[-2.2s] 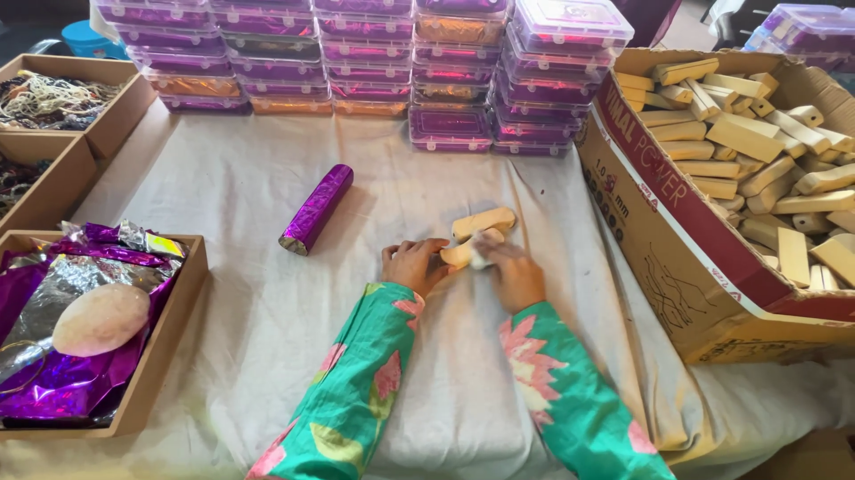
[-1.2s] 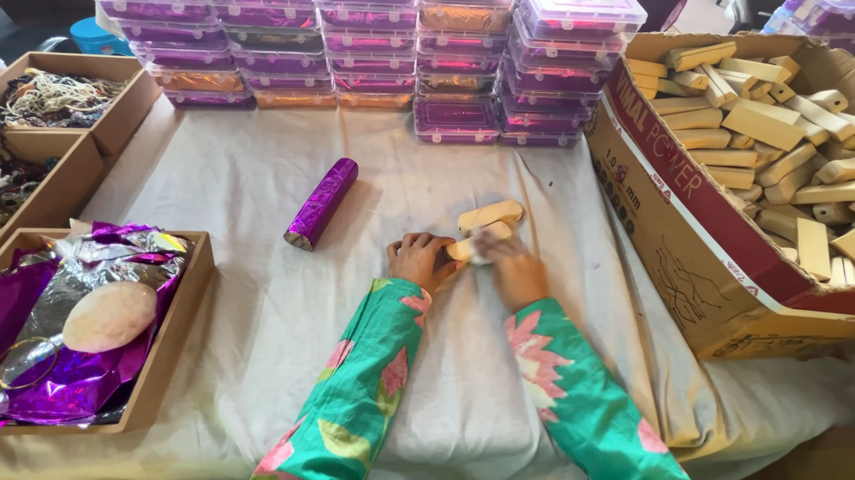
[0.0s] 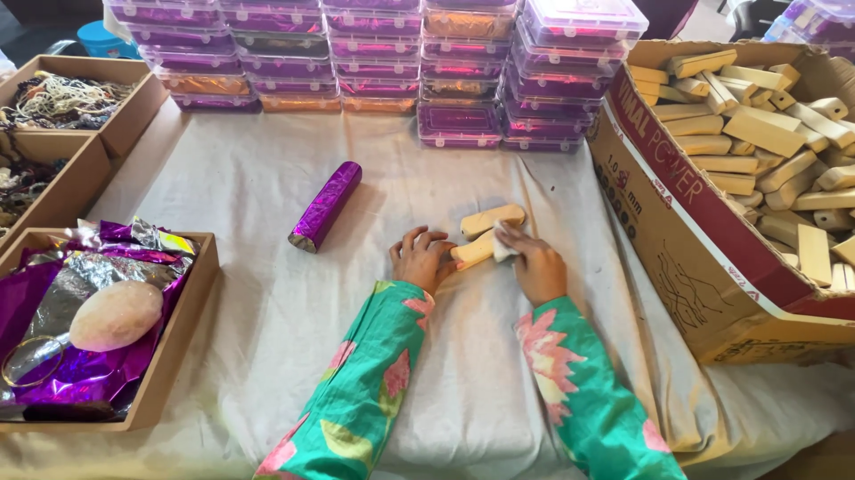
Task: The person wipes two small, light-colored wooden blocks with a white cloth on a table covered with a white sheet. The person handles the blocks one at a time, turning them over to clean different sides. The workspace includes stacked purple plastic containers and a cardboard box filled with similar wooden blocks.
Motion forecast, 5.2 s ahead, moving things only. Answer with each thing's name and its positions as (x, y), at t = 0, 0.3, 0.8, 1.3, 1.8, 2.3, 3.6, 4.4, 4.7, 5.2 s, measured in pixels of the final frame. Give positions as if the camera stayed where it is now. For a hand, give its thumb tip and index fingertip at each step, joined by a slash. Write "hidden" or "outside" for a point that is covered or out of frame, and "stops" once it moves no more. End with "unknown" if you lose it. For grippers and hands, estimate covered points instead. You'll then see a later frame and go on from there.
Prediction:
light wooden block: (480, 248) (485, 247) (486, 241) (488, 237) (483, 242) (520, 251) (530, 272) (468, 256) (494, 255) (530, 265)
small white cloth: (502, 244) (457, 262) (451, 267) (464, 257) (516, 230) (539, 228) (548, 229) (487, 259) (523, 247) (540, 222)
left hand: (460, 268)/(452, 249) (449, 262)/(445, 231) (438, 267)/(439, 229) (464, 271)/(451, 227) (463, 263)/(462, 241) (502, 279)/(499, 253) (514, 297)/(513, 274) (472, 278)/(451, 208) (482, 264)/(470, 225) (524, 307)/(525, 270)
right hand: (517, 259)/(495, 235) (483, 273)/(474, 263) (469, 274)/(447, 254) (482, 272)/(461, 245) (524, 246)/(522, 229) (542, 223)/(529, 207) (555, 220)/(543, 212) (480, 251)/(469, 245) (527, 230)/(517, 228) (553, 225)/(526, 225)

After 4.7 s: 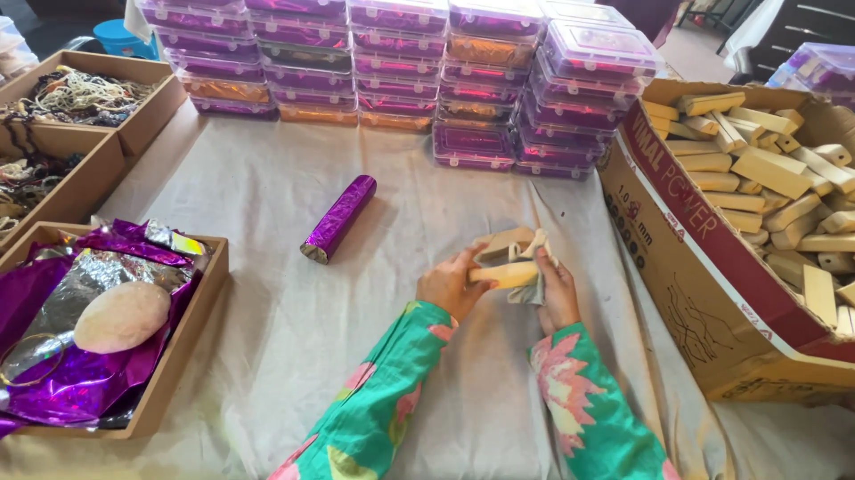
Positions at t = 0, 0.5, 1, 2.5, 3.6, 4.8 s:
light wooden block: (505, 275) (541, 287) (482, 267) (469, 275) (477, 264) (461, 213)
small white cloth: (533, 268) (550, 244) (498, 265) (477, 276) (492, 262) hidden
left hand: (494, 284)/(484, 244) (535, 330)/(538, 292) (492, 291)/(457, 226) (485, 296)/(457, 225) (500, 299)/(456, 221) (440, 237)/(445, 221)
right hand: (539, 252)/(527, 249) (563, 249)/(537, 246) (496, 262)/(484, 255) (479, 279)/(470, 268) (495, 268)/(481, 260) (552, 253)/(546, 223)

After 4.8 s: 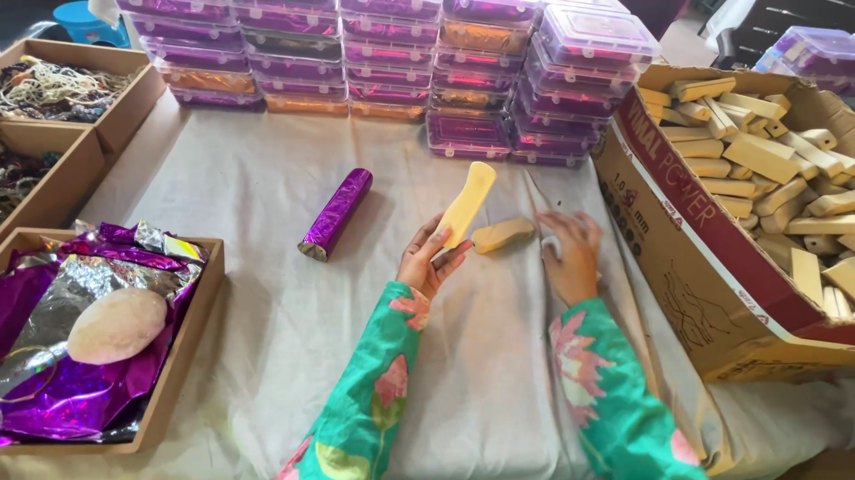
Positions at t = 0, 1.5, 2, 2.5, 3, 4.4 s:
light wooden block: (464, 205) (472, 244) (474, 243) (475, 243) (479, 241) (475, 248)
light wooden block: (502, 235) (472, 260) stops
left hand: (443, 231)/(447, 214) (449, 267)/(453, 235) (449, 264)/(442, 225) (445, 260)/(443, 230) (452, 257)/(448, 229) (445, 268)/(433, 232)
right hand: (554, 244)/(548, 214) (497, 256)/(501, 230) (499, 258)/(500, 228) (501, 261)/(501, 230) stops

